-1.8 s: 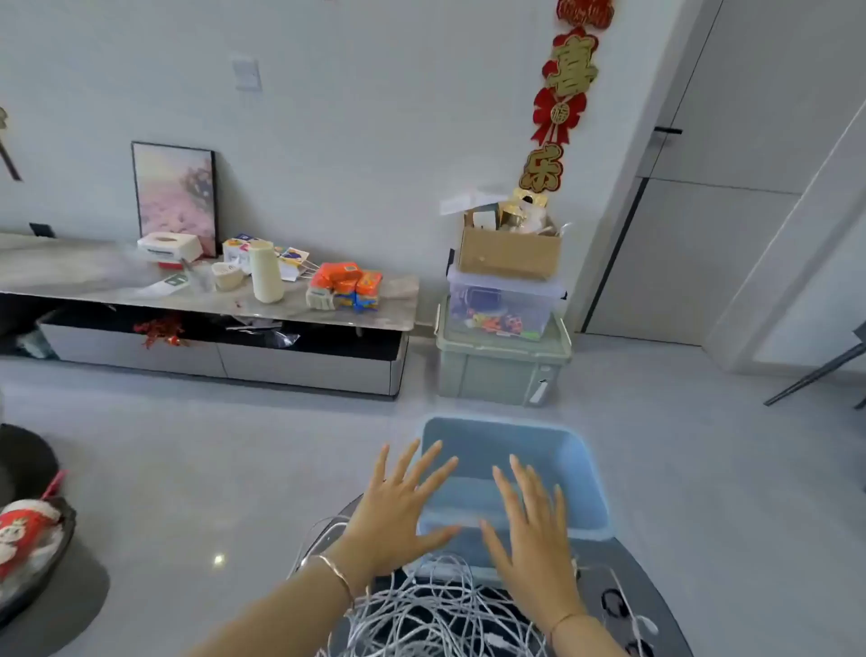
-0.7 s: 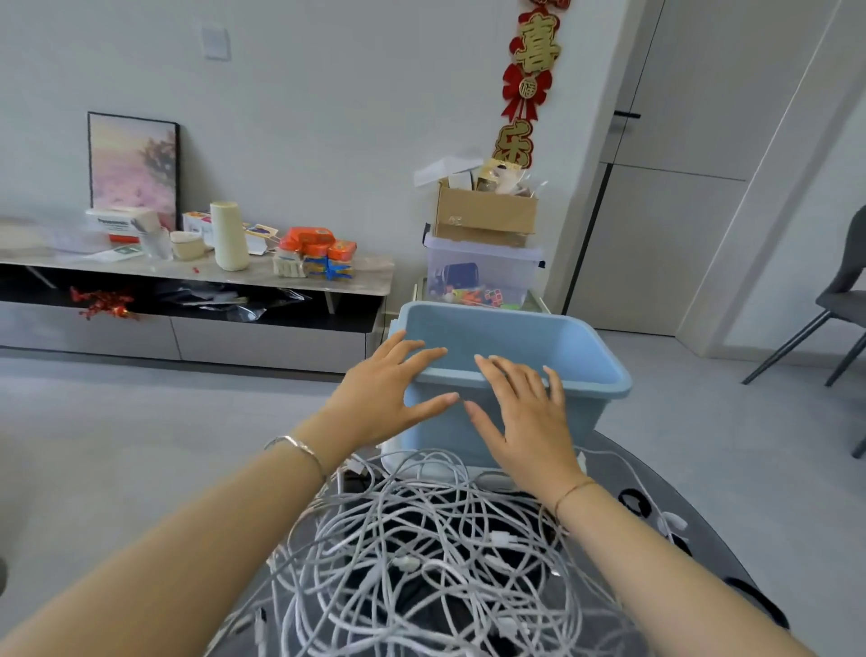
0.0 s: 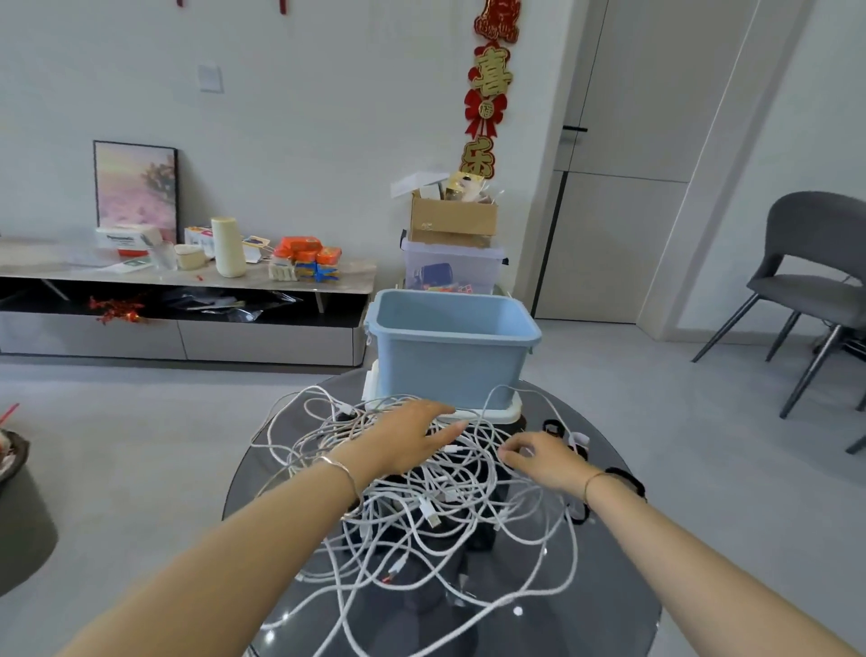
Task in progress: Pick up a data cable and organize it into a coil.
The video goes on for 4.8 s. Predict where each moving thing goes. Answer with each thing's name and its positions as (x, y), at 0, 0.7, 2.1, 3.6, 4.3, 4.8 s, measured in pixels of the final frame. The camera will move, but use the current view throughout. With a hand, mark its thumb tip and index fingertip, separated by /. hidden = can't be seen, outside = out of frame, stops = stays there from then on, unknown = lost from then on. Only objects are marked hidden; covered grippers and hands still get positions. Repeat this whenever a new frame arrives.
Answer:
grey-white USB data cable: hidden hidden (358, 477) (343, 404) (383, 120) (473, 44)
left hand: (465, 425)/(453, 409) (506, 448)/(507, 446) (340, 496)/(345, 493) (327, 398)/(324, 401) (313, 31)/(353, 44) outside
right hand: (498, 455)/(495, 460) (552, 491)/(540, 487) (373, 467)/(373, 477) (366, 398)/(363, 390) (397, 61)/(368, 71) outside

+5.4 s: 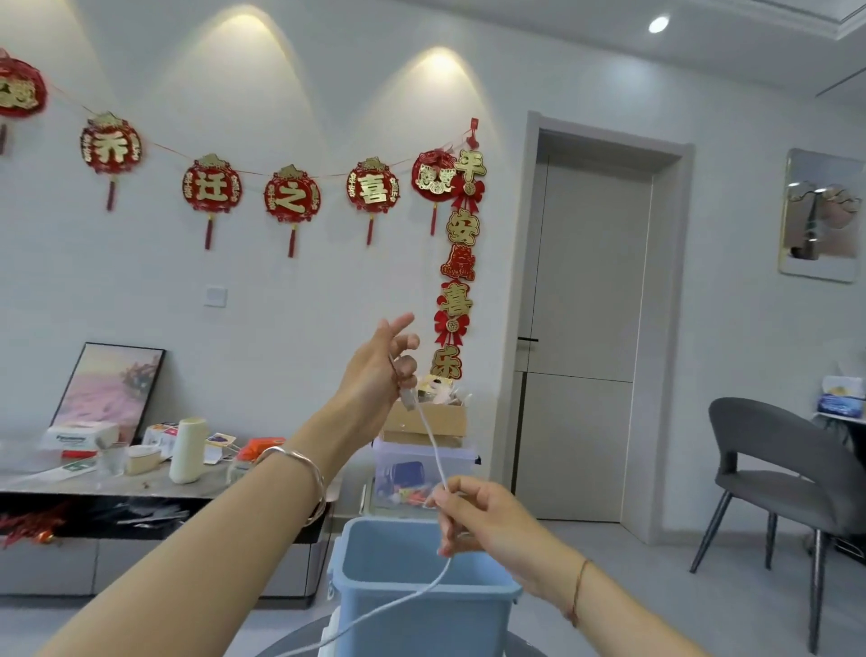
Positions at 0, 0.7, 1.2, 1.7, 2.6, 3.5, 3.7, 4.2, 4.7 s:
grey-white USB data cable: (433, 454) (454, 442) (411, 430) (340, 448) (409, 428) (414, 470) (415, 477) (369, 418) (361, 417)
left hand: (390, 319)/(417, 316) (439, 414)/(453, 482) (393, 356)/(425, 356) (340, 354)/(359, 350) (399, 387)/(420, 412) (403, 435)/(416, 480) (431, 457)/(418, 508) (350, 352)/(378, 361) (402, 402)/(400, 427)
right hand: (432, 492)/(422, 507) (470, 377)/(468, 407) (412, 442)/(389, 462) (360, 557)/(357, 579) (430, 392)/(422, 425) (443, 426)/(441, 463) (448, 413)/(445, 451) (391, 513)/(372, 512) (391, 472)/(379, 507)

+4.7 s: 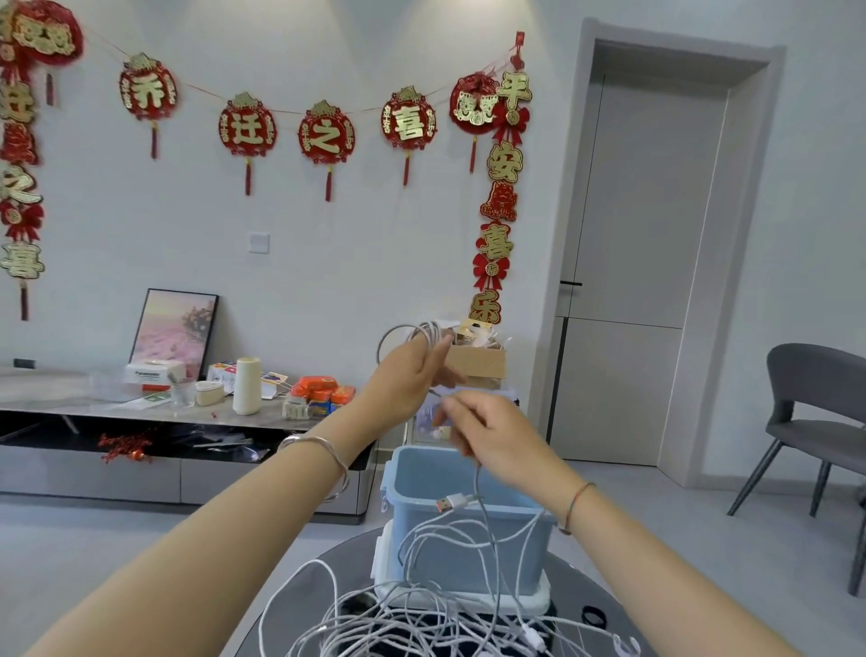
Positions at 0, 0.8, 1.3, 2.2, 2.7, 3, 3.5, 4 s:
grey-white USB data cable: (413, 344) (436, 377) (437, 328) (434, 395) (428, 382) (432, 356) (353, 338) (432, 402)
left hand: (452, 330)/(449, 357) (427, 349)/(420, 384) (412, 279)/(415, 299) (440, 370)/(419, 400) (431, 358)/(402, 384) (423, 310)/(415, 336) (371, 299)/(385, 328) (443, 371)/(427, 428)
right hand: (444, 395)/(433, 427) (462, 403)/(448, 426) (458, 375)/(438, 403) (457, 392)/(453, 409) (472, 390)/(454, 398) (474, 371)/(456, 390) (405, 461)/(393, 468) (456, 379)/(464, 397)

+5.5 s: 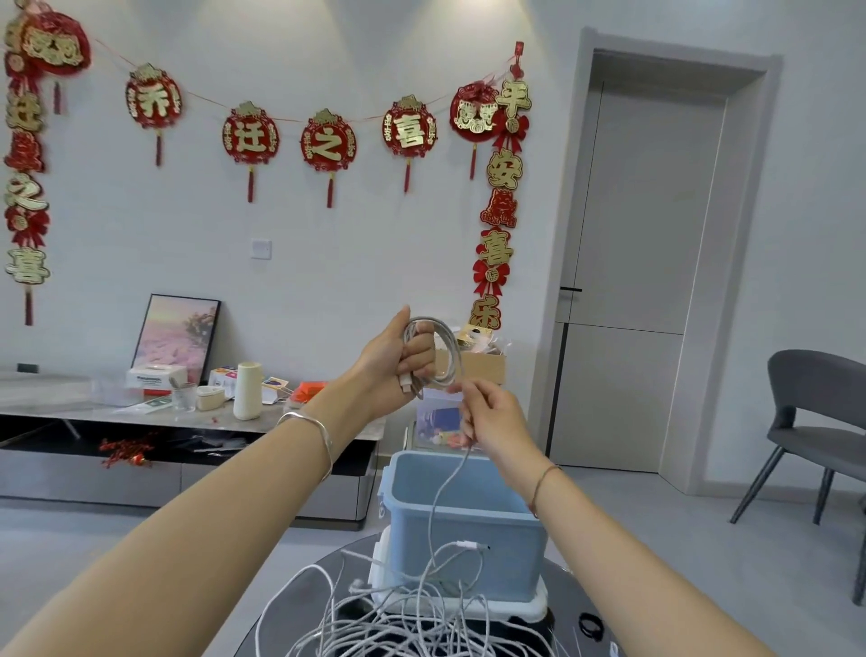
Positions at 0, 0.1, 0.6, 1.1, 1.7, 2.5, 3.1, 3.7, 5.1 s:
grey-white USB data cable: (433, 352) (430, 349) (385, 379) (438, 427) (409, 367) (400, 380) (390, 395) (389, 433) (385, 407)
left hand: (412, 305)/(419, 334) (409, 299)/(425, 322) (419, 350)/(429, 379) (453, 406)/(431, 443) (394, 321)/(386, 343) (391, 339)/(385, 362) (384, 351)/(382, 373) (396, 417)/(398, 458) (424, 414)/(405, 450)
right hand: (466, 384)/(445, 393) (457, 396)/(437, 407) (410, 439)/(411, 466) (461, 377)/(460, 405) (429, 459)/(414, 463) (479, 530)/(466, 542) (436, 571)/(417, 571) (453, 480)/(455, 471) (420, 464)/(429, 460)

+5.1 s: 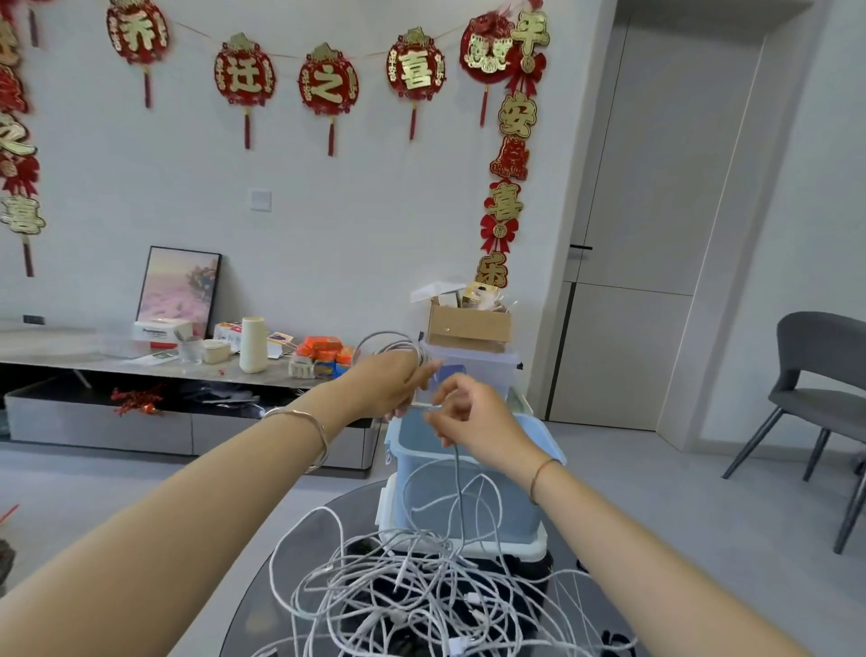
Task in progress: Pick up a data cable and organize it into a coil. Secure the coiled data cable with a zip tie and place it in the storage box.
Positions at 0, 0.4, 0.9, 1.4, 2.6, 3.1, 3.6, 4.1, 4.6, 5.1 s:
grey-white USB data cable: (392, 355) (400, 400) (425, 337) (419, 337) (504, 445) (585, 574) (603, 600) (599, 597) (518, 625) (474, 618)
black velcro cable tie: (669, 646) (669, 646) (669, 646) (669, 646) (669, 646) (669, 646) (669, 646) (687, 633) (531, 541) (470, 560)
left hand: (433, 363)/(413, 399) (429, 398)/(388, 421) (430, 293)/(402, 318) (408, 282)/(439, 317) (525, 387)/(519, 463) (583, 495)/(580, 556) (581, 536)/(585, 586) (573, 534)/(578, 587) (498, 531)/(495, 606) (446, 533)/(454, 601)
right hand: (428, 412)/(437, 408) (445, 403)/(449, 398) (464, 341)/(452, 365) (450, 406)/(451, 400) (515, 420)/(502, 430) (585, 508)/(581, 545) (685, 648)/(683, 629) (710, 639)/(703, 643) (545, 504)/(544, 509) (496, 562)/(476, 565)

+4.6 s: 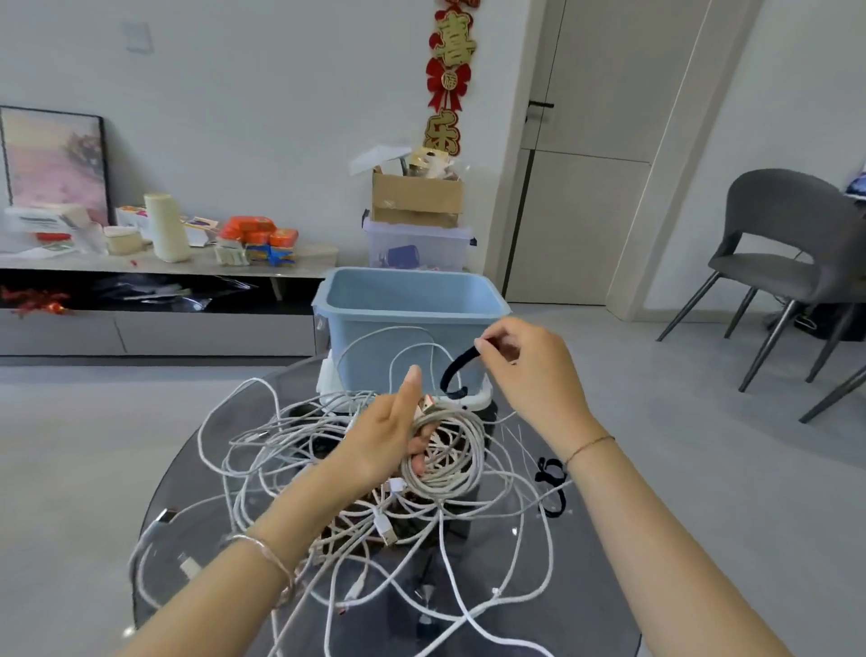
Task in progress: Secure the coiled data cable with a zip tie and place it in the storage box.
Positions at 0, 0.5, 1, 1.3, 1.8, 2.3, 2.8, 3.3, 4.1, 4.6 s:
grey-white USB data cable: (445, 450) (401, 451) (400, 473) (403, 469) (407, 450) (410, 462) (406, 470) (402, 474) (400, 471) (394, 472)
black velcro cable tie: (457, 368) (394, 392) (392, 395) (396, 404) (405, 385) (477, 416) (442, 408) (426, 415) (408, 408) (391, 433)
left hand: (423, 365)/(422, 437) (369, 375)/(379, 438) (377, 396)/(396, 420) (391, 374)/(397, 419) (396, 381)/(384, 417) (409, 398)/(391, 427) (407, 407)/(394, 438) (412, 410)/(391, 440) (397, 398)/(380, 431) (386, 392)/(397, 413)
right hand: (478, 338)/(478, 344) (425, 399)/(403, 402) (385, 401)/(399, 437) (407, 389)/(419, 432) (424, 377)/(417, 409) (448, 420)/(452, 420) (431, 411)/(427, 405) (430, 404)/(413, 412) (411, 408)/(401, 402) (405, 435)/(385, 409)

